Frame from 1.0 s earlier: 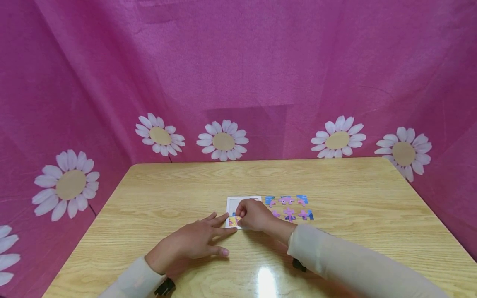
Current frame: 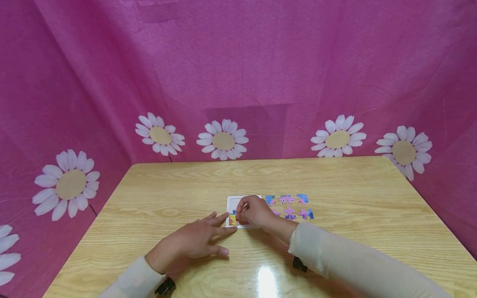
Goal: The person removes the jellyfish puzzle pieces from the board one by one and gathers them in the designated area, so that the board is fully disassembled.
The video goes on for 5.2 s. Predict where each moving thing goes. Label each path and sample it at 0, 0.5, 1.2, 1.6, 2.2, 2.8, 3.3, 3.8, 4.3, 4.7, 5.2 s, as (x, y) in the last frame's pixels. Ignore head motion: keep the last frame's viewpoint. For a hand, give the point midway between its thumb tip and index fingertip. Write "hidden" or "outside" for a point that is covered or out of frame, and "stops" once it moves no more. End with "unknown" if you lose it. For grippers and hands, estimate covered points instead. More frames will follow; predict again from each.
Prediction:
yellow corner puzzle piece with blue tab: (233, 219) (235, 217) (246, 217) (255, 219) (269, 226) (274, 230) stops
right hand: (240, 214) (241, 212) (251, 212) (260, 214) (273, 221) (279, 223) (278, 223) (278, 224) (271, 221) (261, 217) (251, 214)

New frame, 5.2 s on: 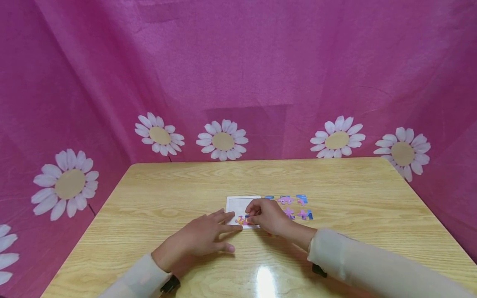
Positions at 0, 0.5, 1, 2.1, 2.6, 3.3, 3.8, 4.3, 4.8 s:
pink and orange edge puzzle piece: (243, 220) (242, 220) (243, 219) (244, 218) (259, 220) (283, 227) (291, 231) stops
right hand: (250, 214) (248, 217) (249, 218) (250, 212) (265, 214) (286, 221) (294, 225) (294, 227) (289, 222)

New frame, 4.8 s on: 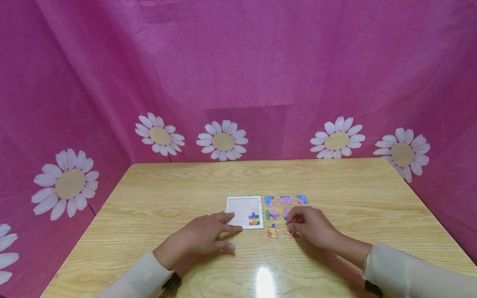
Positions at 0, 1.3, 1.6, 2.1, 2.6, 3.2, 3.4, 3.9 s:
blue, yellow and pink corner puzzle piece: (254, 219) (254, 220) (253, 219) (254, 218) (257, 218) (273, 220) (283, 222) (305, 225)
right hand: (288, 222) (256, 215) (255, 215) (255, 215) (259, 210) (274, 213) (282, 215) (302, 218)

